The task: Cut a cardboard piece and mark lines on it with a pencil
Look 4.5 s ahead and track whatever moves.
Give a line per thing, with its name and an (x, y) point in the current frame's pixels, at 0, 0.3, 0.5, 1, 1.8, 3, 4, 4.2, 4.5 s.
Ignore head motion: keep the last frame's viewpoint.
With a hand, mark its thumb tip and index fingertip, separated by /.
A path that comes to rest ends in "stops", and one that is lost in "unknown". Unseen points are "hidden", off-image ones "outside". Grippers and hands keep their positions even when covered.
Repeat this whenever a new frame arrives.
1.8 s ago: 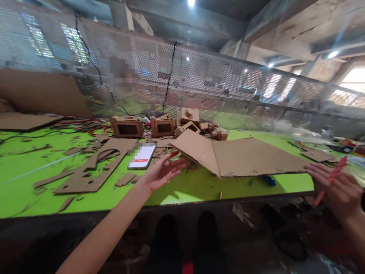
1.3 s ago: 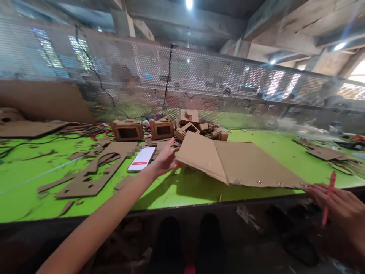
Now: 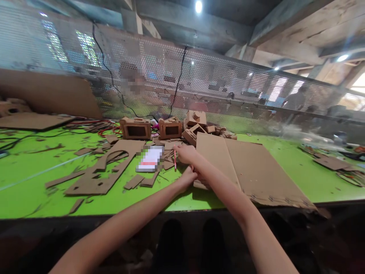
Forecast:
large brown cardboard sheet: (242, 169) (238, 162) (235, 156) (237, 157) (242, 171) (234, 169) (237, 167) (238, 167) (232, 180)
blue utility knife: hidden hidden hidden hidden (294, 161) (224, 152) (244, 146) (251, 143) (261, 151)
right hand: (178, 154)/(175, 151) (193, 206)/(187, 205) (239, 205)/(233, 203) (279, 183)/(273, 177) (291, 167)/(291, 160) (228, 157)/(229, 150) (239, 151)/(243, 147) (244, 149)/(248, 145) (248, 157)/(251, 153)

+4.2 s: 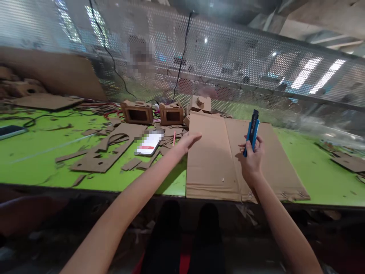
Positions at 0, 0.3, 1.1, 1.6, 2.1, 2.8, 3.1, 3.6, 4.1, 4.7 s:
large brown cardboard sheet: (238, 158) (230, 171) (226, 185) (225, 193) (225, 193) (226, 192) (227, 191) (227, 198) (225, 194) (221, 181)
blue utility knife: (252, 133) (252, 140) (234, 149) (225, 148) (215, 144) (215, 146) (209, 144) (211, 154) (216, 167) (252, 222)
left hand: (205, 133)/(201, 132) (193, 151)/(187, 148) (199, 135)/(192, 142) (197, 137)/(192, 142) (196, 135)/(193, 139) (195, 137)/(191, 140) (195, 136)/(190, 141) (197, 141)/(191, 144) (197, 145)/(190, 147) (196, 146)/(189, 147)
right hand: (246, 140)/(252, 136) (248, 149)/(253, 145) (232, 161)/(237, 155) (224, 157)/(226, 146) (217, 150)/(212, 138) (217, 152)/(212, 140) (212, 149)/(207, 140) (215, 161)/(212, 151) (222, 177)/(220, 166) (276, 254)/(261, 222)

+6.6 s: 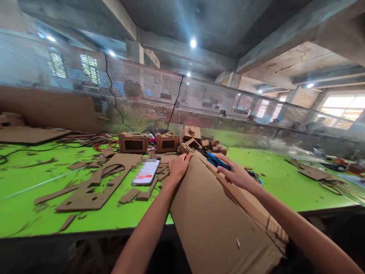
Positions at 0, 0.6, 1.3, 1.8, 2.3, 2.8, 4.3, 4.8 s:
large brown cardboard sheet: (222, 213) (224, 210) (225, 215) (222, 214) (223, 208) (216, 205) (214, 217) (220, 208)
blue utility knife: (236, 161) (202, 153) (215, 162) (232, 194) (268, 264) outside (269, 243) (284, 233)
left hand: (191, 154)/(188, 159) (191, 155)/(187, 160) (195, 157)/(189, 161) (197, 159)/(190, 162) (202, 160)/(193, 162) (188, 156)/(183, 161) (174, 139)/(179, 150) (176, 135)/(180, 144)

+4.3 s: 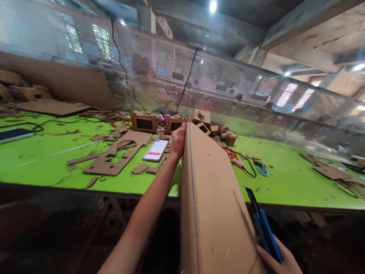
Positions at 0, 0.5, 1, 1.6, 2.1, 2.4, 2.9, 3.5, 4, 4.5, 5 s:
large brown cardboard sheet: (214, 198) (221, 191) (230, 190) (223, 195) (225, 201) (227, 194) (227, 196) (227, 193) (225, 193) (222, 191) (215, 184)
blue utility knife: (264, 228) (283, 224) (264, 184) (244, 143) (232, 144) (227, 150) (222, 155) (220, 156) (217, 158) (237, 191) (272, 256)
left hand: (183, 121)/(187, 132) (184, 116)/(188, 127) (205, 142)/(199, 145) (197, 147)/(195, 150) (196, 147)/(194, 151) (197, 145)/(195, 149) (197, 145)/(195, 149) (200, 144)/(196, 147) (200, 143)/(196, 146) (202, 143)/(198, 146) (196, 138)/(191, 139)
right hand: (258, 246)/(256, 235) (273, 239)/(273, 227) unknown

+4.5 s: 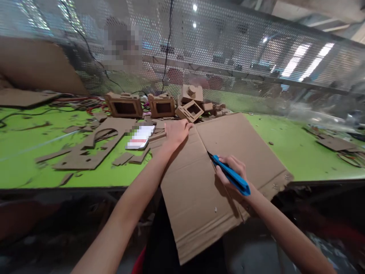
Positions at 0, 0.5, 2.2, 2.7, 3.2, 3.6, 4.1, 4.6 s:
large brown cardboard sheet: (217, 174) (209, 167) (193, 174) (197, 186) (193, 183) (193, 182) (193, 182) (196, 179)
blue utility knife: (230, 174) (265, 240) (300, 214) (202, 120) (211, 115) (208, 114) (207, 113) (206, 121)
left hand: (193, 124)/(189, 127) (184, 118)/(181, 120) (181, 123)/(180, 127) (184, 127)/(181, 130) (185, 127)/(184, 131) stops
right hand: (218, 166)/(217, 163) (245, 219)/(242, 213) (295, 206)/(287, 180) (204, 114)/(203, 112) (213, 102)/(211, 105) (220, 103)/(211, 110) (218, 107)/(211, 105) unknown

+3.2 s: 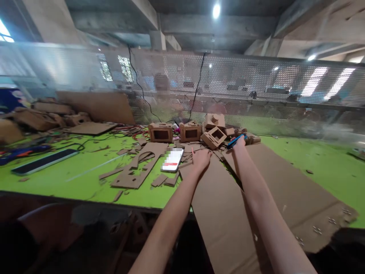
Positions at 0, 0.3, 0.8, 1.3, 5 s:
large brown cardboard sheet: (220, 213) (220, 213) (221, 212) (224, 209) (229, 154)
pink pencil: (193, 151) (193, 151) (193, 151) (193, 151) (314, 155)
blue utility knife: (235, 142) (232, 141) (230, 140) (231, 148) (231, 148)
left hand: (210, 152)/(208, 156) (211, 152)/(209, 156) (211, 153)/(208, 156) (212, 151)/(208, 154) (186, 137)/(185, 141)

